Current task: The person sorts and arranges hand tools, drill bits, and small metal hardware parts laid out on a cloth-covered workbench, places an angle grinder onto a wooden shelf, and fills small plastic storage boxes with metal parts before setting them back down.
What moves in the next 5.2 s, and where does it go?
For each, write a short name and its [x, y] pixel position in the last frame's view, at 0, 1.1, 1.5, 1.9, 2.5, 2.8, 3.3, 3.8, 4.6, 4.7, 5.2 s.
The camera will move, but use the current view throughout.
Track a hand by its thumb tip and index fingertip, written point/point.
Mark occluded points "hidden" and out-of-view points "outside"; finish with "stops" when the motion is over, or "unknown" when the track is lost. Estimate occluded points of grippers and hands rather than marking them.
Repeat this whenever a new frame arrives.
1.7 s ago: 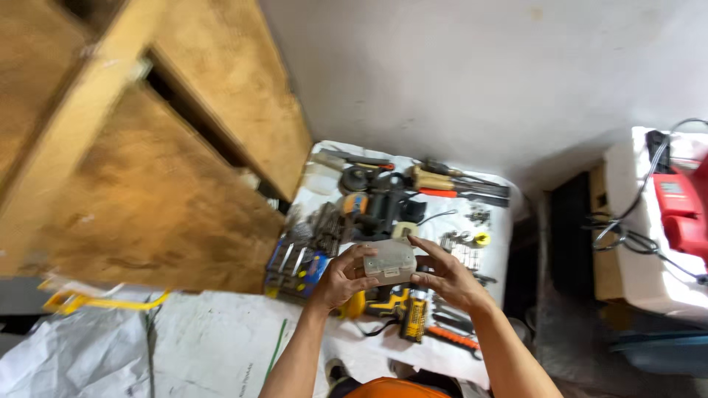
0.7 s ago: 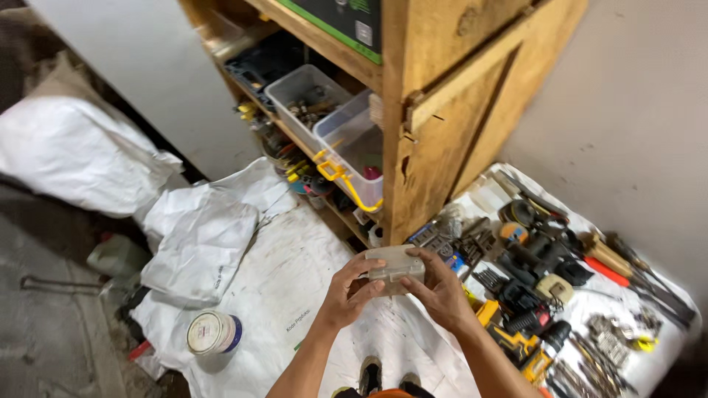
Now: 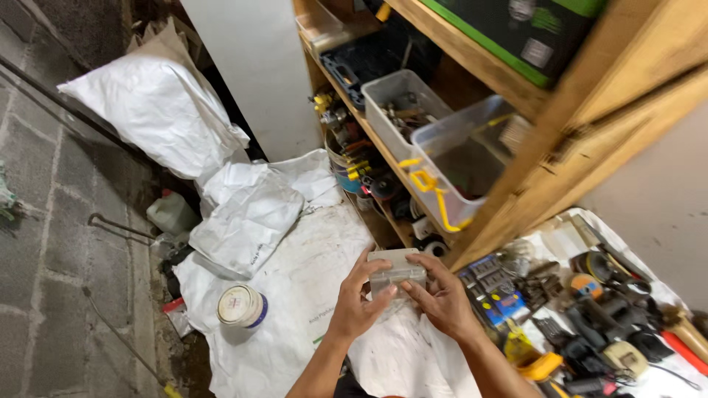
translucent plastic storage box: [396, 272] [298, 156] [306, 117] [296, 88] [292, 42] outside outside outside stops
left hand: [393, 288]/[389, 264] [275, 149]/[276, 133] [285, 103]/[285, 89] [270, 75]/[269, 53] [264, 24]/[262, 9] outside outside outside outside outside outside
right hand: [407, 286]/[409, 260] [291, 151]/[300, 127] [295, 104]/[309, 84] [280, 75]/[297, 56] [264, 19]/[285, 2] outside outside outside outside outside outside

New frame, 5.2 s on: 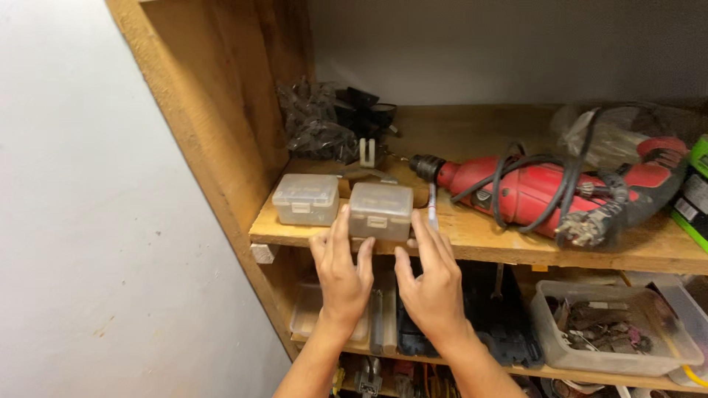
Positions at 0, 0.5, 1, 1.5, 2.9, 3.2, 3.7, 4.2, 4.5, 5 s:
translucent plastic box of metal parts: [381, 211] [461, 301] outside outside outside outside outside outside outside outside
left hand: [370, 239]/[347, 204] [435, 334]/[408, 290] outside outside outside outside outside outside outside outside
right hand: [399, 252]/[417, 212] [480, 339]/[500, 303] outside outside outside outside outside outside outside outside

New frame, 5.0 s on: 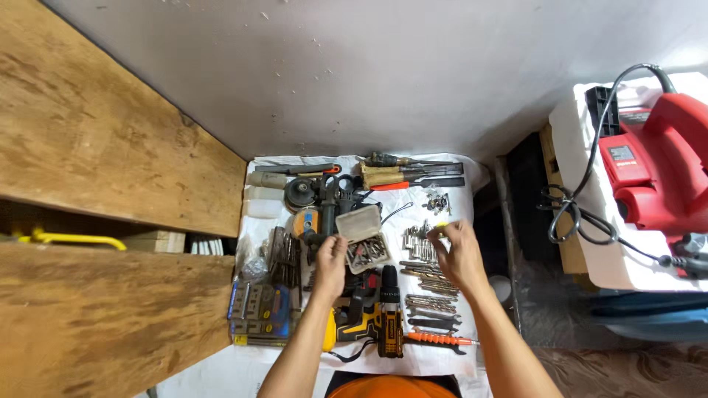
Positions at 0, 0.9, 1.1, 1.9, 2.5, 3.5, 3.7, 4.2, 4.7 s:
translucent plastic box of metal parts: [364, 245] [362, 230] [362, 228] [373, 225] [365, 223] [363, 223] [369, 220] [389, 218] [387, 223]
small dark metal chuck key: [436, 231] [404, 210] [403, 208] [390, 200] [390, 200] [390, 200] [390, 200] hidden hidden
left hand: [343, 240]/[350, 244] [340, 224]/[345, 224] [339, 224]/[345, 224] [354, 217]/[360, 220] [346, 218]/[352, 220] [342, 216]/[348, 219] [350, 214]/[355, 217] [374, 218]/[377, 221] [373, 219]/[375, 223]
right hand: [433, 240]/[432, 235] [411, 210]/[409, 210] [409, 208]/[407, 208] [389, 228]/[388, 219] [411, 213]/[412, 207] [409, 202]/[408, 195] [403, 224]/[400, 217] [389, 236]/[384, 235] [393, 239]/[378, 233]

